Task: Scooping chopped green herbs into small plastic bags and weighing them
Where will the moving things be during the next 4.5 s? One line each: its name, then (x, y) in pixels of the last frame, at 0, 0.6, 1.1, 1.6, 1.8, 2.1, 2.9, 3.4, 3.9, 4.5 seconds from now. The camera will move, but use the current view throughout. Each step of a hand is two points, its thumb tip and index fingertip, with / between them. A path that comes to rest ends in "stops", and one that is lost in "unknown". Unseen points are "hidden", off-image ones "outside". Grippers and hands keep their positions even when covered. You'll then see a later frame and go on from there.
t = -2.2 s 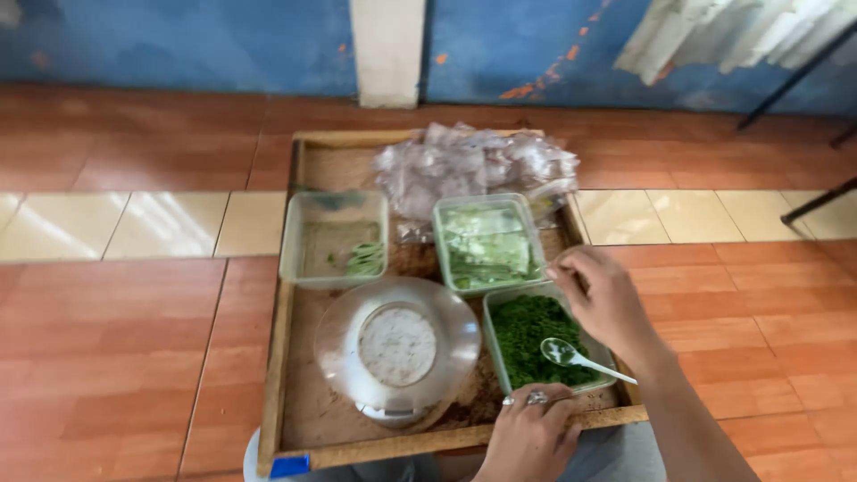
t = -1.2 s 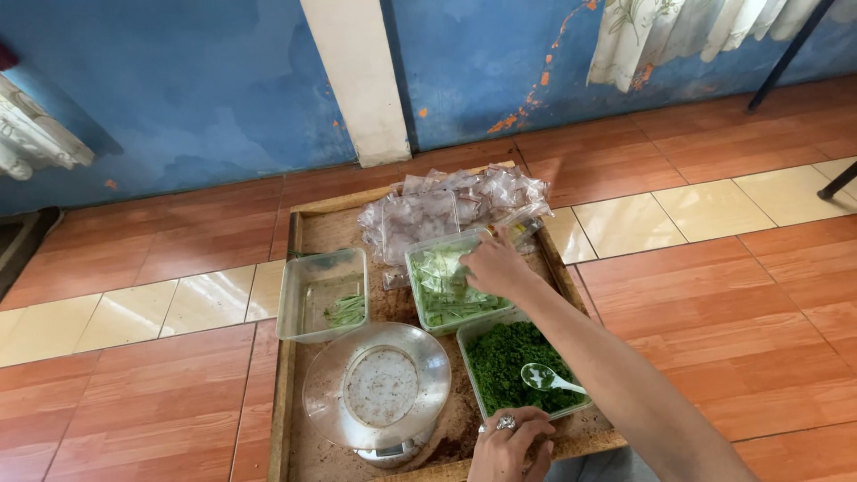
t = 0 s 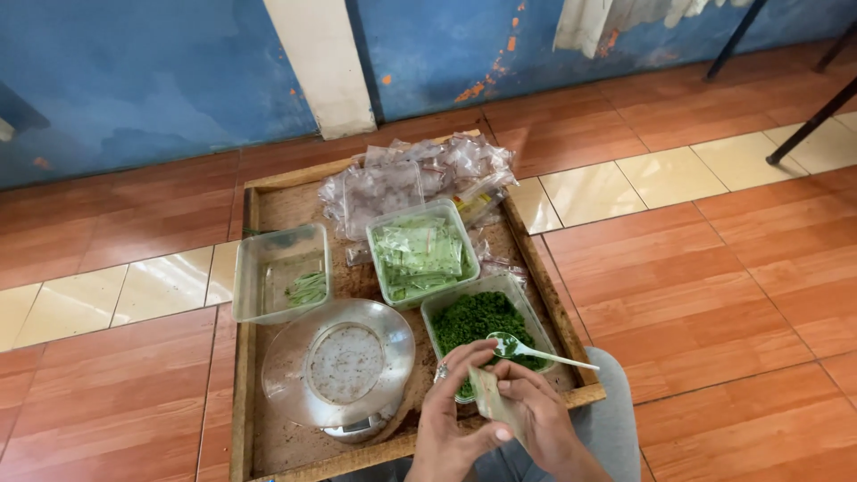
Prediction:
small clear plastic bag: (489, 396) (499, 387) (480, 381) (475, 382) (478, 380) (478, 379) (476, 387) (471, 385) (490, 411) (495, 410)
left hand: (509, 419)/(495, 347) (517, 415)/(508, 355) (516, 408)/(489, 346) (505, 401)/(483, 350) (507, 401)/(482, 350) (505, 398)/(480, 352) (503, 387)/(496, 373) (503, 383)/(492, 363) (513, 434)/(517, 387) (531, 464)/(495, 356)
right hand: (500, 384)/(496, 385) (496, 373)/(476, 365) (523, 368)/(513, 349) (499, 384)/(495, 384) (495, 384)/(499, 380) (489, 383)/(492, 385) (491, 409)/(492, 389) (575, 361)/(584, 337) (515, 398)/(511, 407) (514, 416)/(523, 412)

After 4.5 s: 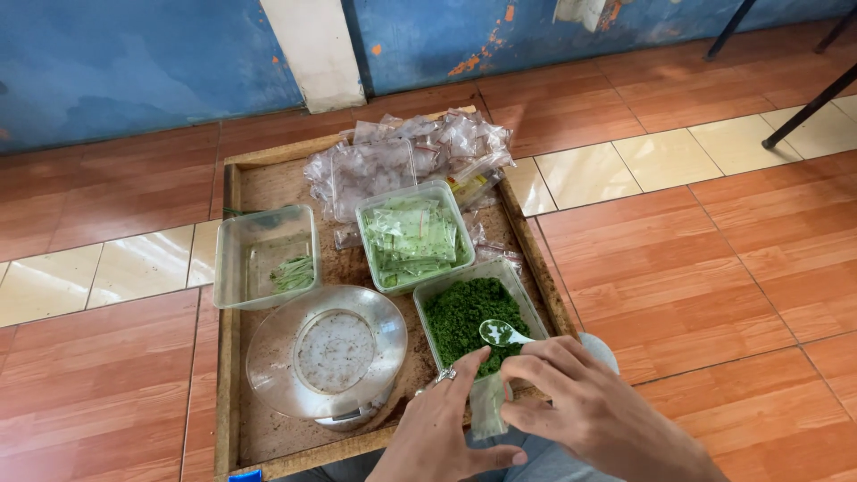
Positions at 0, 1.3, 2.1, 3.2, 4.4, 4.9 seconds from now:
white plastic spoon: (514, 336) (514, 336) (533, 324) (541, 317) hidden (502, 371)
small clear plastic bag: (489, 406) (468, 388) (469, 360) (464, 349) (490, 363) (490, 367)
left hand: (524, 460)/(489, 348) (499, 382)/(495, 379) (502, 356)/(493, 352) (495, 344)/(482, 332) (531, 373)/(519, 352) (530, 369)/(514, 350)
right hand: (510, 415)/(518, 410) (579, 348)/(590, 325) (555, 335)/(552, 325) (577, 319)/(571, 318) (509, 366)/(508, 370) (508, 374)/(506, 376)

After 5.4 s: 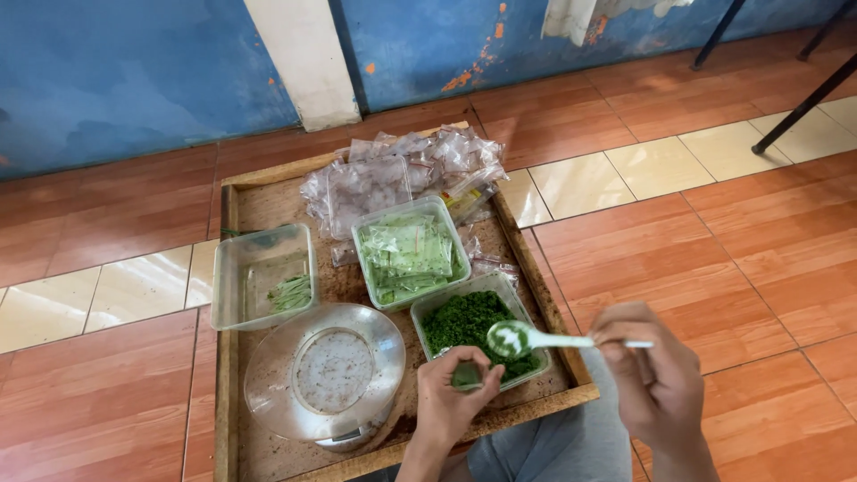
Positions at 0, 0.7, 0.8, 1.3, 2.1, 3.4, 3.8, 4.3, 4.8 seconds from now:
white plastic spoon: (552, 340) (532, 337) (523, 338) (519, 339) (545, 322) (492, 369) (535, 334) (536, 329) (529, 328)
small clear plastic bag: (465, 375) (459, 375) (457, 374) (452, 370) (462, 363) (480, 364) (480, 361) (466, 369) (458, 369)
left hand: (500, 372)/(492, 363) (494, 369)/(480, 348) (493, 368)/(477, 339) (485, 364)/(459, 324) (492, 358)/(462, 313) (513, 365)/(486, 313) (506, 364)/(478, 309) (489, 342)/(446, 297) (471, 341)/(432, 296)
right hand: (608, 345)/(593, 341) (555, 328)/(551, 328) (548, 329)/(540, 329) (538, 333)/(528, 334) (594, 313)/(585, 315) (496, 374)/(499, 378) (574, 327)/(563, 326) (551, 325)/(547, 323) (554, 314)/(545, 321)

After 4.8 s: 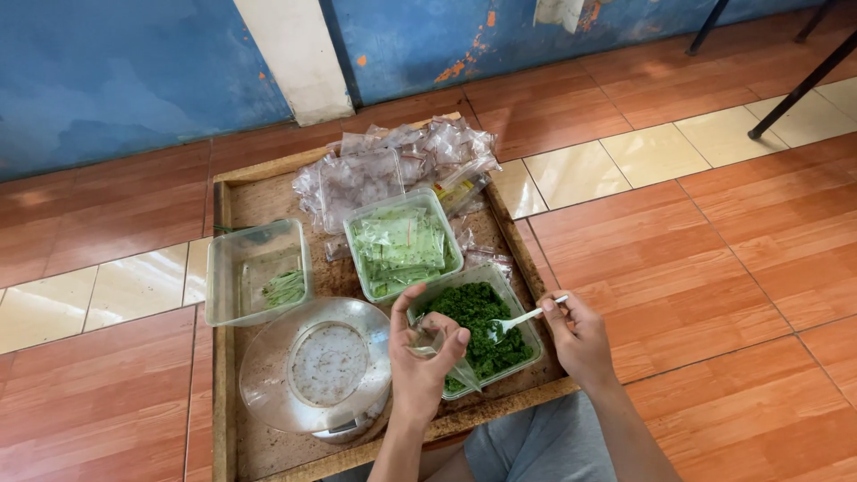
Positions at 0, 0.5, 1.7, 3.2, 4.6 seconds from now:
white plastic spoon: (522, 317) (526, 315) (497, 327) (538, 288) (481, 363)
small clear plastic bag: (450, 359) (445, 357) (448, 361) (475, 347) hidden
left hand: (463, 331)/(424, 287) (459, 327)/(420, 289) (466, 329)/(425, 289) (504, 343)/(455, 276) (507, 351)/(480, 291)
right hand: (547, 303)/(538, 310) (562, 298)/(554, 304) (519, 315)/(509, 318) (590, 265)/(579, 269) (478, 359)/(493, 368)

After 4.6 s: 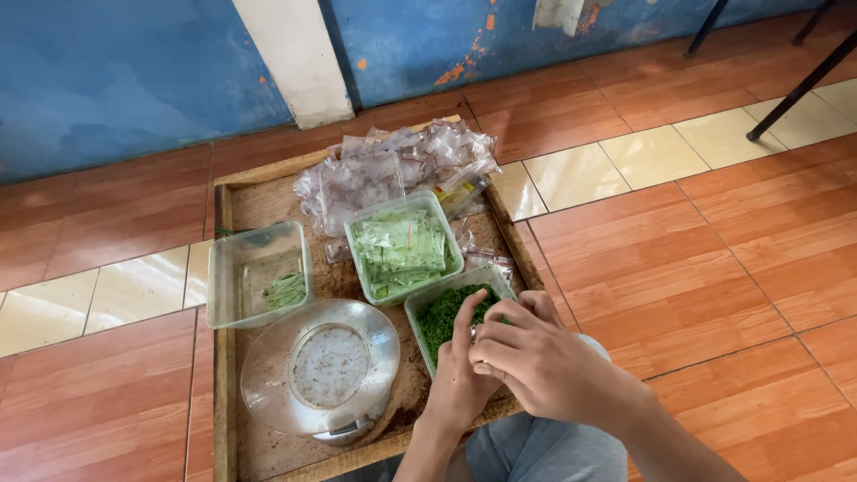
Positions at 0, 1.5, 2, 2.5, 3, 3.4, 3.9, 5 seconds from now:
white plastic spoon: (479, 366) (504, 342) (521, 332) (544, 311) (492, 346) (472, 382) (497, 353) (560, 305)
small clear plastic bag: hidden (431, 374) (427, 349) (455, 344) (476, 351) (473, 355) (469, 359) (449, 355)
left hand: (506, 353)/(479, 293) (413, 326)/(409, 278) (454, 326)/(416, 281) (486, 345)/(437, 279) (512, 358)/(462, 282) (502, 359)/(477, 312) (508, 362)/(476, 311) (468, 339)/(407, 281)
right hand: (476, 361)/(491, 370) (529, 329)/(520, 332) (557, 318)/(548, 322) (599, 300)/(589, 297) (504, 354)/(503, 357) (472, 380)/(471, 382) (486, 360)/(486, 367) (627, 306)/(611, 304)

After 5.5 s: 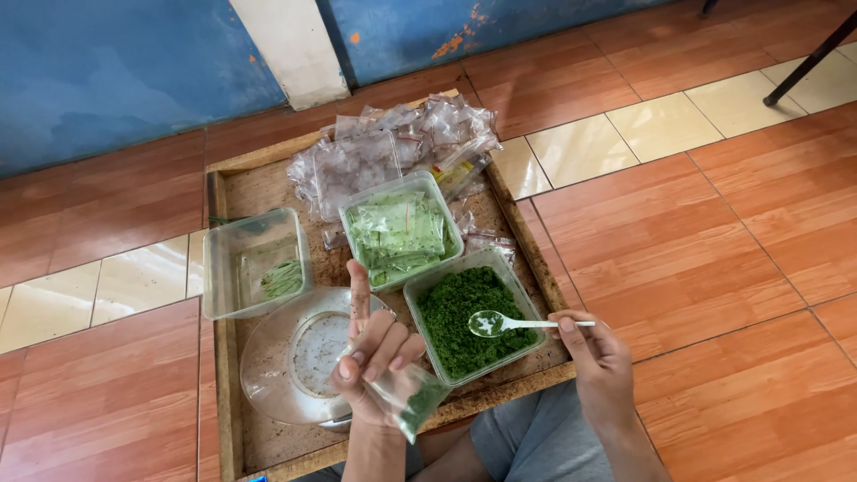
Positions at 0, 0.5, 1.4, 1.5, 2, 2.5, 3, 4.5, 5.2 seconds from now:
white plastic spoon: (522, 324) (509, 326) (461, 347) (451, 351) (409, 367) (430, 371) stops
small clear plastic bag: (406, 394) (379, 342) (319, 370) (320, 378) (283, 408) (283, 408) (283, 408) (291, 261) (290, 258)
left hand: (357, 368)/(357, 264) (414, 326)/(368, 288) (354, 345)/(305, 321) (356, 354)/(307, 328) (299, 395)/(268, 369) (172, 470)/(166, 475) (253, 427)/(232, 435) (265, 421)/(238, 429) (253, 427)/(224, 431)
right hand: (565, 323)/(553, 317) (520, 354)/(520, 338) (504, 349)/(502, 343) (494, 353)/(493, 345) (456, 370)/(457, 359) (408, 399)/(415, 389) (318, 428)/(317, 402) (303, 246)/(311, 252) (413, 211)/(419, 198)

